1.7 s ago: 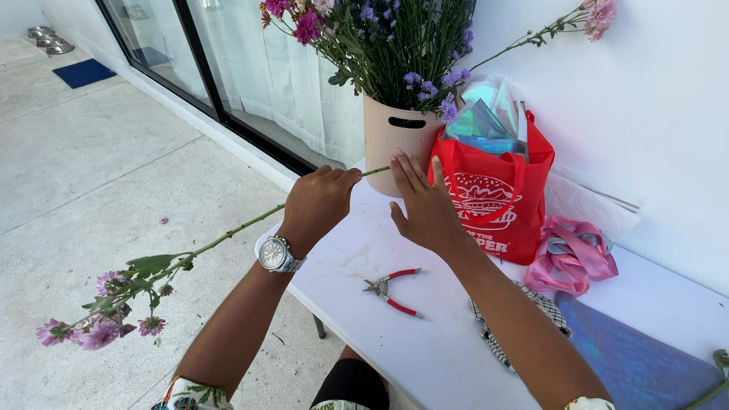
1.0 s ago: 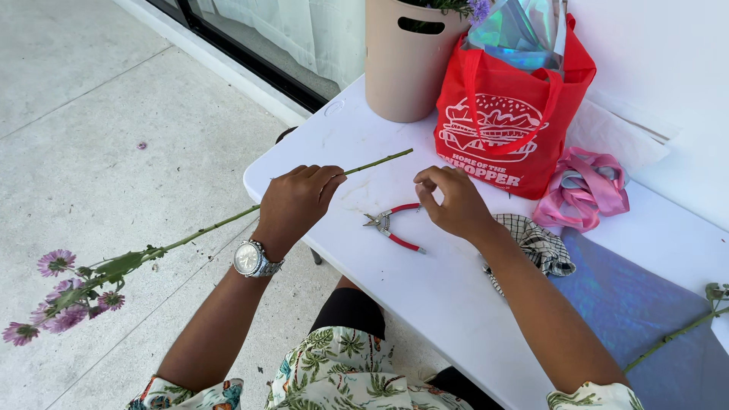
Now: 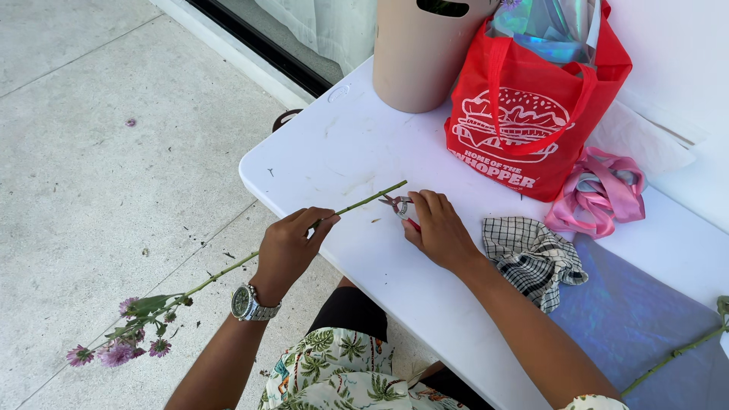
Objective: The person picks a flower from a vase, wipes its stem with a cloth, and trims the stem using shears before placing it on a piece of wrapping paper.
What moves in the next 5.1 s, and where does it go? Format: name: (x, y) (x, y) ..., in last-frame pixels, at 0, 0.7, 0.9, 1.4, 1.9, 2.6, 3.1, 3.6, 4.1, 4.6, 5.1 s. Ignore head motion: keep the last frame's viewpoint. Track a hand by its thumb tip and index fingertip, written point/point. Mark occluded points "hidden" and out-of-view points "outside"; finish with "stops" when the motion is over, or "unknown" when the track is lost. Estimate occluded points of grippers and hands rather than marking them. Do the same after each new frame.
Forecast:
long pink chrysanthemum stem: (228, 270) (232, 269) (228, 270) (225, 272) (226, 272) (220, 275) (218, 277) (216, 281) (208, 290) (214, 289) (261, 286)
red-handled shears: (407, 212) (427, 210) (423, 208) (424, 207) (423, 208) (421, 208) (420, 207) (417, 209) (410, 209) (409, 216) (417, 225)
left hand: (332, 218)/(334, 216) (324, 230)/(327, 229) (323, 230)/(326, 230) (319, 231)/(324, 229) (320, 231)/(322, 233) (316, 233)/(320, 233) (313, 234)/(318, 233) (313, 235)/(319, 233) (312, 238)/(316, 235) (316, 238)/(318, 238) (364, 243)/(364, 243)
right hand: (403, 222)/(409, 197) (428, 214)/(420, 212) (423, 211)/(415, 209) (421, 211)/(416, 208) (420, 212)/(416, 208) (419, 213)/(416, 210) (416, 217)/(415, 204) (412, 220)/(417, 200) (406, 217)/(416, 206) (401, 227)/(419, 204) (464, 218)/(453, 213)

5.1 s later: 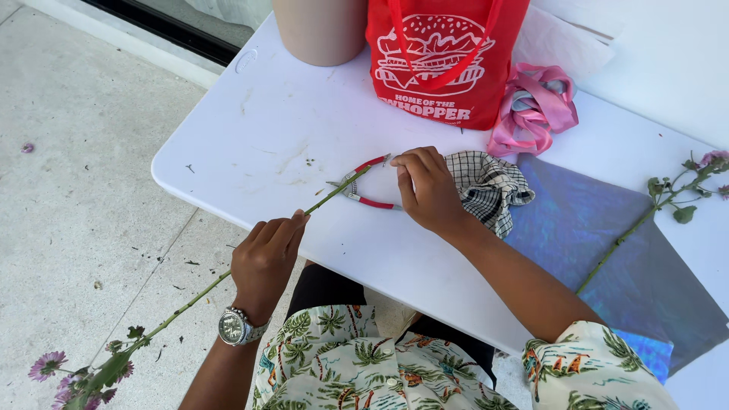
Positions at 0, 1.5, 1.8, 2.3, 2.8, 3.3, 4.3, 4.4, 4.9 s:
long pink chrysanthemum stem: (199, 296) (273, 278) (298, 265) (285, 249) (337, 195) (650, 182) (644, 245) (645, 238) (606, 230)
black-and-white checkered cloth: (487, 188) (435, 215) (440, 205) (470, 194) (479, 192) stops
left hand: (304, 220)/(303, 221) (395, 236)/(397, 238) (391, 218)/(393, 221) (395, 224)/(392, 225) (505, 277)/(522, 286) (685, 232)/(659, 167) (684, 209)/(697, 212) (681, 205)/(697, 210) (650, 207)/(652, 197)
right hand: (403, 168)/(391, 165) (440, 184)/(436, 183) (450, 192)/(442, 190) (510, 185)/(513, 175) (537, 295)/(528, 288) (626, 384)/(597, 358) (563, 299)/(558, 312) (559, 291)/(563, 307) (584, 270)/(588, 284)

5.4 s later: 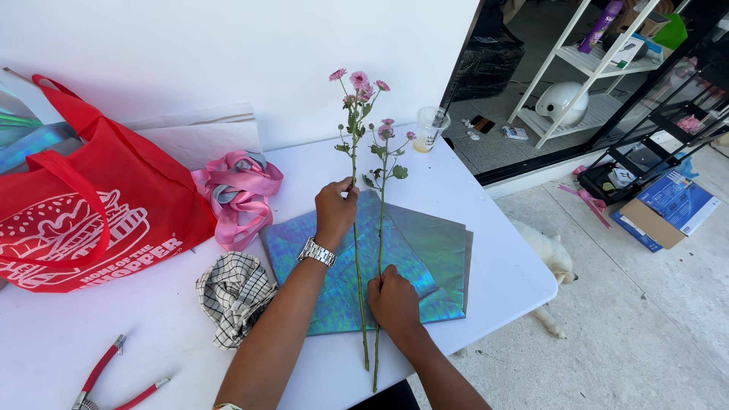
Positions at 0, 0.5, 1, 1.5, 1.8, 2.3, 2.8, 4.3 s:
long pink chrysanthemum stem: (354, 219) (364, 247) (367, 250) (370, 256) (377, 254) (367, 260) (241, 212) (241, 212)
left hand: (353, 189)/(349, 178) (367, 214)/(361, 207) (367, 208)/(363, 201) (372, 212)/(366, 205) (381, 213)/(371, 204) (378, 218)/(365, 204) (340, 263)/(335, 244) outside
right hand: (381, 277)/(382, 287) (380, 274)/(382, 282) (382, 275)/(392, 246) (369, 263)/(384, 249) (376, 265)/(380, 251) (370, 264)/(378, 253) (338, 307)/(333, 297) outside

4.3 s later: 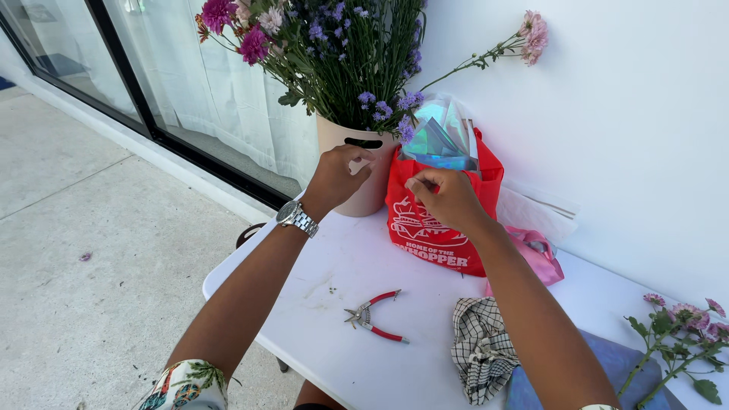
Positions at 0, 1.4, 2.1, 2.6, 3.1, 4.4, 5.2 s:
black-and-white checkered cloth: (484, 345) (484, 345) (484, 345) (484, 345) (484, 345) (480, 334) (425, 349)
small purple aster sprig: (407, 134) (386, 98) (389, 88) (404, 75) (445, 51) (337, 264) (344, 268)
left hand: (371, 166)/(375, 156) (372, 118)/(368, 108) (368, 108)/(366, 94) (367, 117)/(365, 109) (384, 143)/(373, 84) (344, 266)/(354, 269) (368, 297)/(371, 288)
right hand: (414, 182)/(408, 193) (381, 95)/(384, 105) (381, 101)/(383, 100) (392, 106)/(391, 110) (417, 83)/(414, 86) (468, 332)/(465, 305) (402, 353)/(396, 321)

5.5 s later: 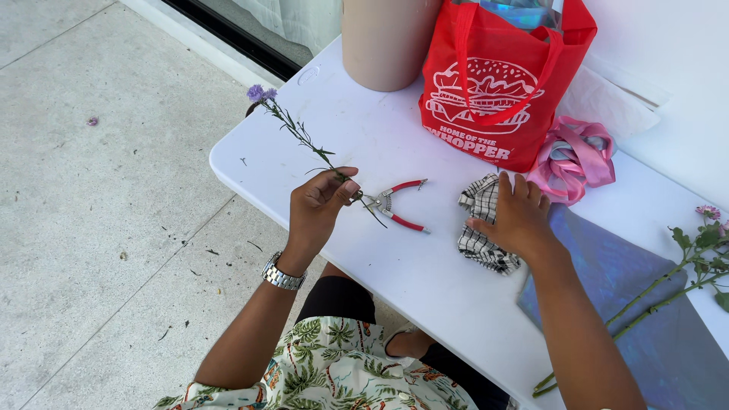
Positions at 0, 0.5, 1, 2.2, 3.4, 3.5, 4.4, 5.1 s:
red-handled shears: (390, 204) (389, 205) (416, 191) (391, 192) (406, 233) stops
black-and-white checkered cloth: (487, 223) (497, 222) (497, 222) (497, 222) (496, 236) (490, 230) stops
small purple aster sprig: (319, 154) (327, 129) (313, 86) (280, 96) (476, 162) (529, 191) (643, 265) (651, 268)
left hand: (352, 184)/(355, 173) (355, 156)/(357, 142) (345, 113)/(346, 95) (323, 119)/(323, 103) (499, 212)/(506, 201) (547, 238)/(554, 227) (632, 286)/(626, 274) (636, 285)/(633, 278)
right hand: (470, 221)/(504, 176) (394, 221)/(395, 188) (427, 202)/(399, 196) (400, 198)/(379, 199) (504, 277)/(507, 306) (563, 308)/(560, 343) (644, 298)/(647, 303) (645, 301)/(640, 313)

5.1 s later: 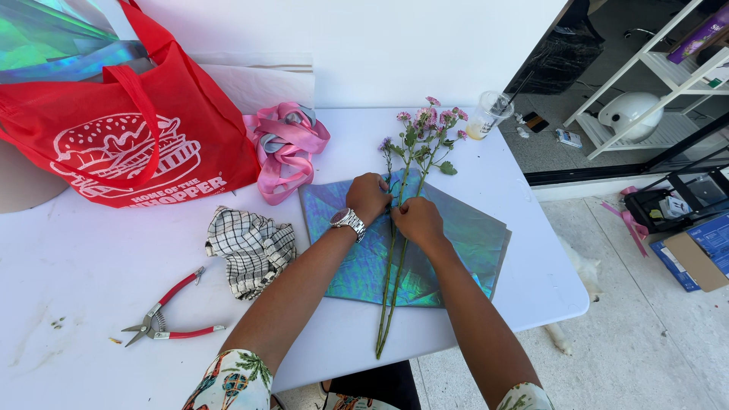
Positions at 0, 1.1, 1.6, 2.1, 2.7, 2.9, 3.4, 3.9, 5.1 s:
left hand: (392, 198)/(387, 194) (370, 231)/(371, 225) (172, 327)/(185, 312) outside outside outside outside outside (17, 295)/(21, 272)
right hand: (397, 208)/(402, 218) (371, 217)/(373, 224) (210, 294)/(218, 301) outside outside outside outside outside (100, 320)/(89, 319)

